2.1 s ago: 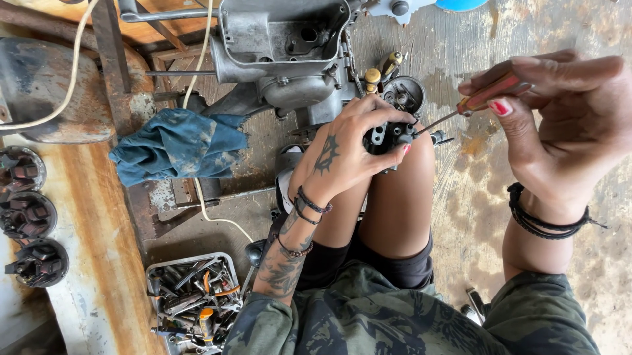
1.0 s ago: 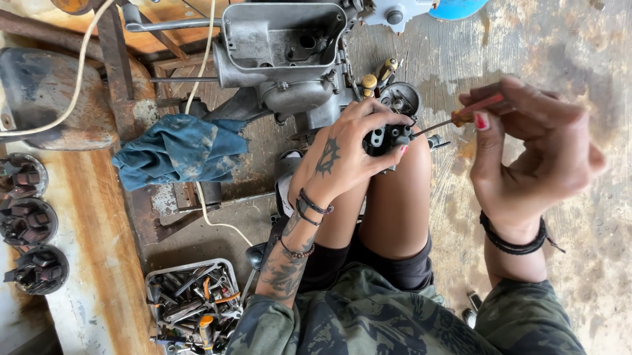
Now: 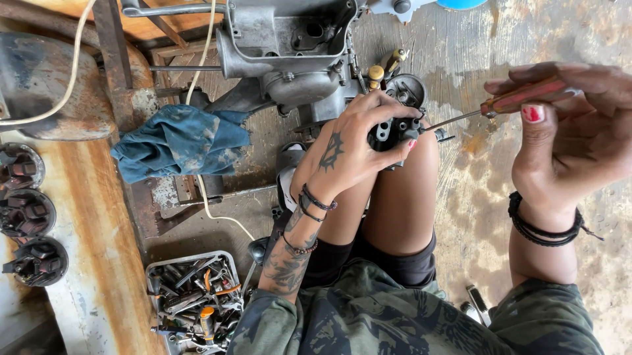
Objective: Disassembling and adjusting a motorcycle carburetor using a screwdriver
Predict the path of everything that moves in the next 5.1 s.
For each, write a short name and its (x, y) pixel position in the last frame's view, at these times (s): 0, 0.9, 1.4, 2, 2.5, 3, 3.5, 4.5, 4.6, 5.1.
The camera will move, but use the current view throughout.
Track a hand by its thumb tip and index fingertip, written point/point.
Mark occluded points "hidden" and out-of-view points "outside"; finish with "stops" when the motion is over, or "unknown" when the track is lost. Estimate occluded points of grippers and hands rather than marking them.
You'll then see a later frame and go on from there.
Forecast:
gray metal carburetor body: (394, 134) (394, 133) (393, 134) (393, 136) (396, 137) (397, 139) (392, 136) (409, 107) (405, 109) (402, 99)
red-handled screwdriver: (499, 106) (507, 97) (508, 97) (497, 98) (495, 104) (502, 110) (567, 92) (403, 115) (399, 116) (393, 119)
left hand: (414, 140)/(417, 117) (414, 138)/(416, 115) (412, 138)/(416, 115) (412, 139)/(416, 116) (416, 139)/(419, 119) (416, 143)/(421, 123) (410, 139)/(420, 113) (427, 116)/(427, 102) (421, 121)/(422, 106) (417, 113)/(418, 99)
right hand: (539, 100)/(565, 75) (555, 91)/(573, 61) (559, 93)/(574, 61) (528, 91)/(550, 60) (515, 84)/(544, 67) (506, 93)/(543, 75) (606, 73)/(615, 63) (405, 118)/(409, 120) (400, 122)/(403, 121) (400, 129)/(401, 126)

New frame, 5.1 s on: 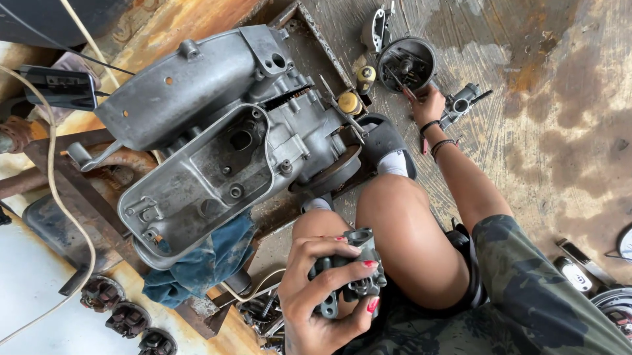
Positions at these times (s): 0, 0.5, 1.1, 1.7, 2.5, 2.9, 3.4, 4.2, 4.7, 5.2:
gray metal carburetor body: (349, 273) (353, 263) (362, 249) (371, 260) (368, 251) (366, 246) (364, 248) (362, 241) (363, 242) (364, 249)
red-handled screwdriver: (405, 89) (388, 104) (392, 106) (419, 131) (393, 109) (406, 99) (409, 94) (403, 77) (401, 79) (435, 94)
left hand: (374, 290)/(371, 264) (377, 280)/(374, 258) (386, 273)/(381, 247) (400, 287)/(391, 257) (403, 286)/(392, 269) (383, 269)/(390, 269) (389, 267)/(380, 265) (347, 256)/(350, 262) (379, 262)/(384, 265) (388, 277)/(379, 245)
right hand: (417, 98)/(417, 94) (417, 102)/(415, 95) (386, 112)/(385, 105) (422, 135)/(419, 132) (389, 108)/(399, 86) (405, 104)/(415, 84) (413, 98)/(409, 91) (413, 84)/(416, 84) (421, 83)/(415, 88) (427, 104)/(431, 102)

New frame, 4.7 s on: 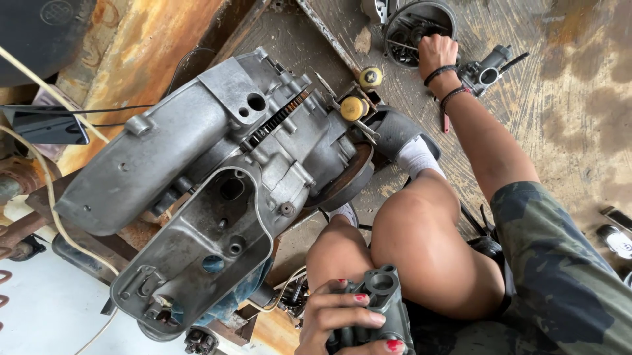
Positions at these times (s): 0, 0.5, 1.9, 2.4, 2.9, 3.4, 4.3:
gray metal carburetor body: (373, 313) (372, 349) outside outside outside outside outside
red-handled screwdriver: (411, 48) (453, 67) outside outside outside outside outside
left hand: (393, 340)/(398, 346) outside/(389, 346) outside outside outside outside outside
right hand: (436, 51)/(429, 58) (444, 81)/(449, 78) outside outside outside outside outside

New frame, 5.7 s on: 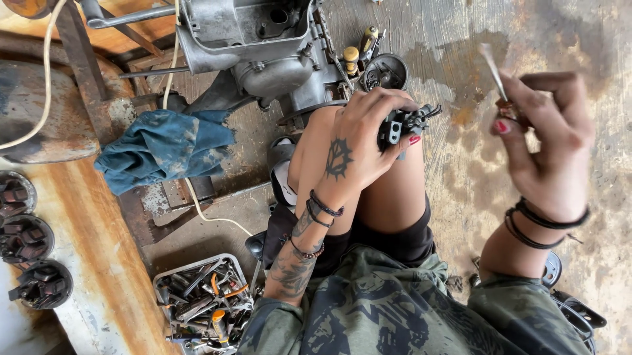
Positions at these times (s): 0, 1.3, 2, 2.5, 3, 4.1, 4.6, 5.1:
red-handled screwdriver: (507, 106) (509, 100) (494, 117) (496, 111) (499, 112) (496, 107) (506, 105) (499, 109)
right hand: (507, 105)/(509, 73) (531, 101)/(590, 26) (523, 125)/(555, 94) (532, 114)/(568, 90) (578, 131)/(585, 79) (528, 112)/(582, 82) (544, 106)/(582, 84) (535, 112)/(580, 84)

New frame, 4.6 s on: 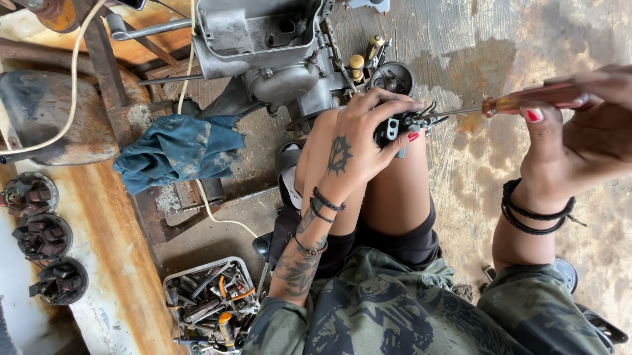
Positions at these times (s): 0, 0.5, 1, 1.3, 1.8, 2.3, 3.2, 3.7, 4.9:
red-handled screwdriver: (501, 105) (494, 108) (500, 107) (502, 102) (490, 113) (487, 116) (482, 107) (485, 101) (486, 94)
right hand: (537, 105)/(573, 84) (528, 111)/(571, 84) (548, 100)/(579, 74) (561, 99)/(584, 82) (528, 119)/(561, 95) (566, 125)/(575, 103) (553, 111)/(551, 82) (526, 94)/(559, 76) (492, 95)/(509, 77)

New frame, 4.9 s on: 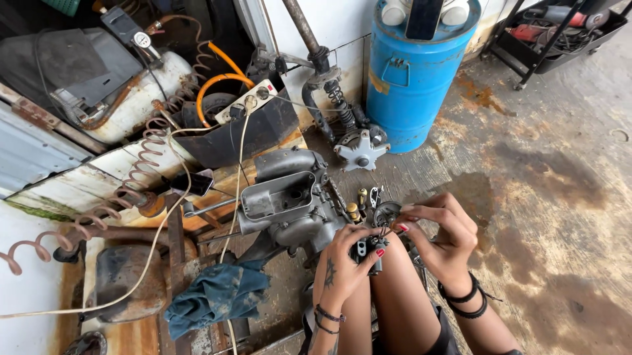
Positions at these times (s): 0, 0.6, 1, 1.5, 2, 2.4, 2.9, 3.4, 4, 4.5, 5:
red-handled screwdriver: (400, 221) (393, 218) (400, 220) (402, 219) (402, 223) (399, 226) (391, 228) (391, 232) (406, 226) (400, 226) (401, 224)
right hand: (403, 221)/(409, 210) (401, 222)/(394, 203) (401, 222)/(406, 208) (402, 222)/(408, 211) (404, 223)/(412, 214) (405, 228)/(417, 221) (400, 228)/(409, 216) (394, 228)/(404, 219) (432, 221)/(432, 208) (422, 225)/(419, 210) (410, 229)/(427, 208)

